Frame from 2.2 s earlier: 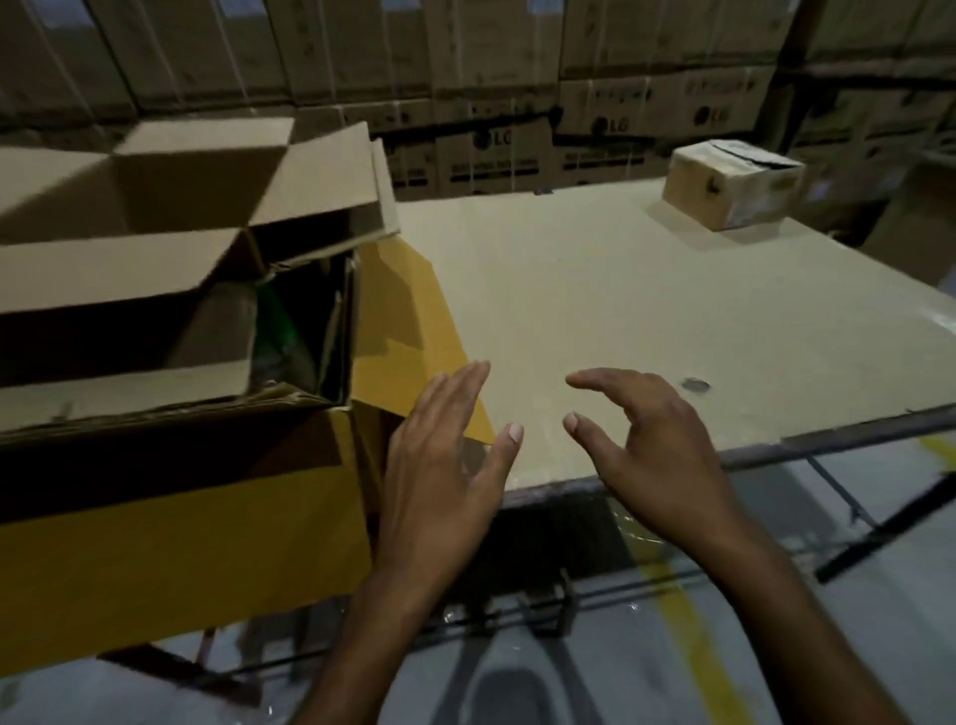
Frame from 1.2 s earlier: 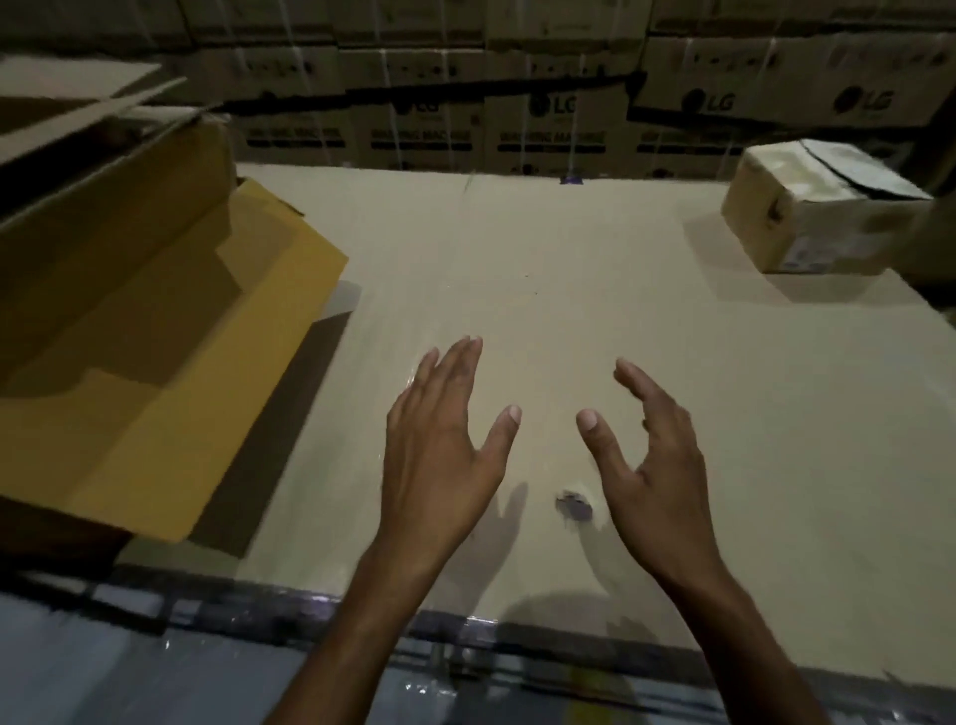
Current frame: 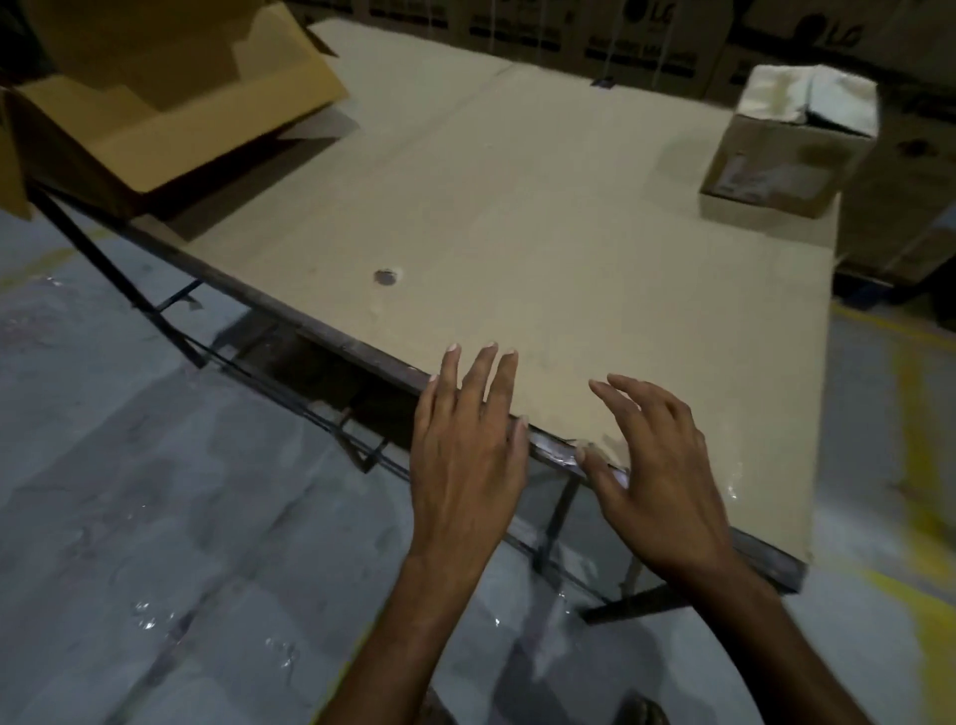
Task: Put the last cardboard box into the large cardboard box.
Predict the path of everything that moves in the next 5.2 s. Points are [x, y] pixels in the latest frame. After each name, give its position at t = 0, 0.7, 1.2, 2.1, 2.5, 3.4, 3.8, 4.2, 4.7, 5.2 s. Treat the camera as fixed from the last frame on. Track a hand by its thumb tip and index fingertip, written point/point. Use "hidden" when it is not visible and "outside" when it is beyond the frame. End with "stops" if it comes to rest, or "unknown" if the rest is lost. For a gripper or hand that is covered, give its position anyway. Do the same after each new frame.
small cardboard box with white taped flaps: [792, 141] [792, 141] [792, 141] [786, 146] [808, 117] [773, 273] [592, 300] [173, 259] outside outside
left hand: [535, 420]/[517, 357] [891, 328]/[854, 294] [877, 154]/[861, 140] [808, 95]/[765, 111] [874, 133]/[804, 138] [876, 244]/[769, 244] [611, 376]/[550, 326] [151, 441]/outside outside outside
right hand: [601, 454]/[613, 388] [918, 357]/[918, 309] [928, 173]/[916, 163] [867, 112]/[878, 92] [953, 140]/[948, 84] outside/[905, 179] [788, 299]/[724, 185] [333, 383]/[294, 253] outside outside

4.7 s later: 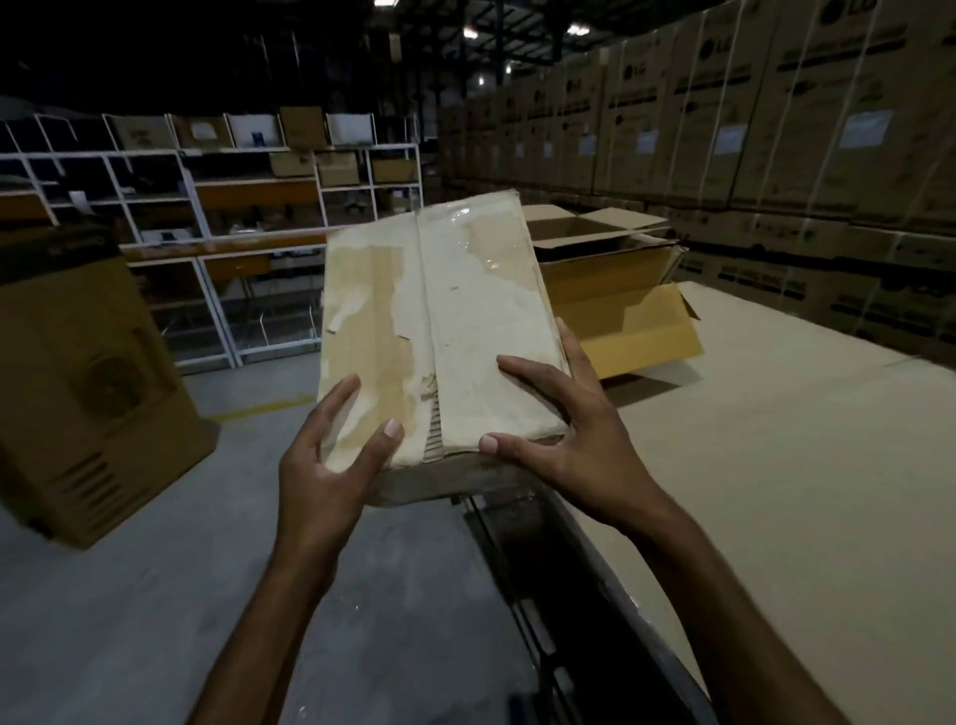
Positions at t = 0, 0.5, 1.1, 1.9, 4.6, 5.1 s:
small cardboard box with white taped flaps: [441, 347] [392, 206] [466, 153] [502, 196] hidden hidden
left hand: [396, 422]/[360, 374] [363, 218]/[354, 198] [450, 135]/[452, 130] [495, 162]/[502, 165] unknown
right hand: [486, 448]/[498, 366] [423, 234]/[441, 202] [493, 146]/[513, 130] [517, 176]/[528, 187] unknown

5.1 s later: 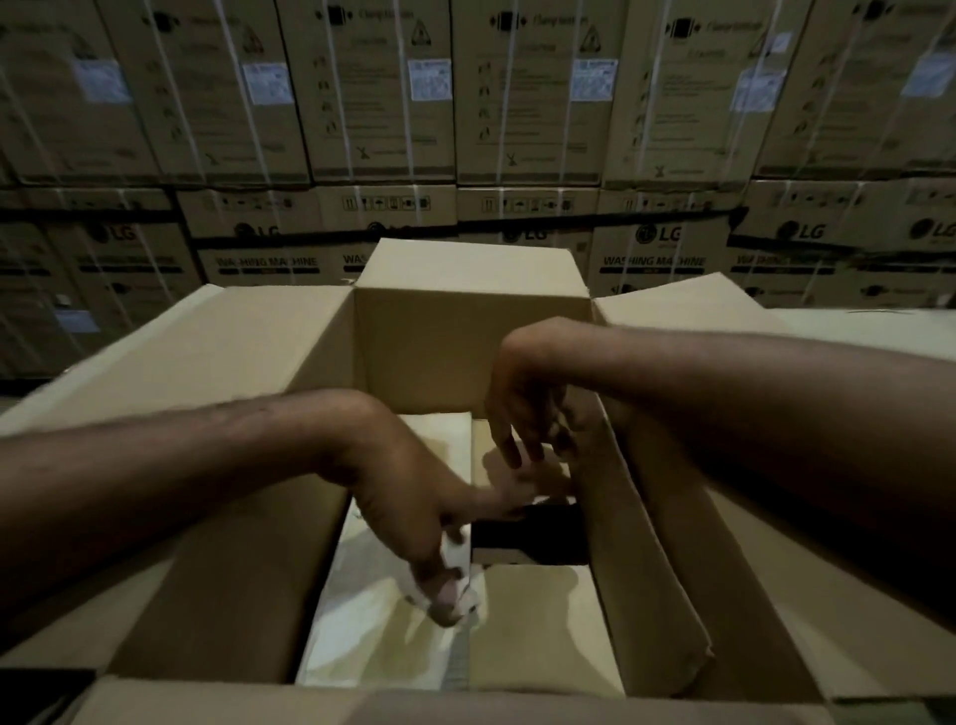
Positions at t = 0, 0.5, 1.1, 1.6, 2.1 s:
small cardboard box with white taped flaps: hidden [465, 538] [466, 533] [471, 525] [473, 481]

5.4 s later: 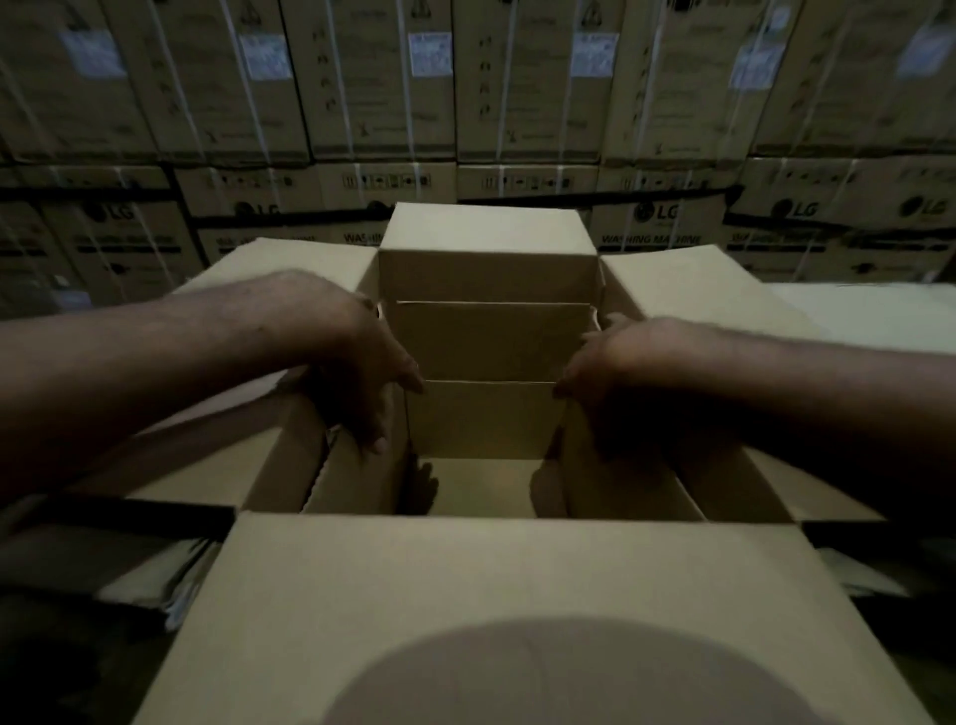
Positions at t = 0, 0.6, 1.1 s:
small cardboard box with white taped flaps: [493, 411] [495, 377] [495, 377]
left hand: [400, 477]/[417, 389] [405, 440]/[409, 387] [412, 535]/[409, 520]
right hand: [596, 457]/[578, 410] [612, 448]/[623, 378] [770, 555]/[706, 519]

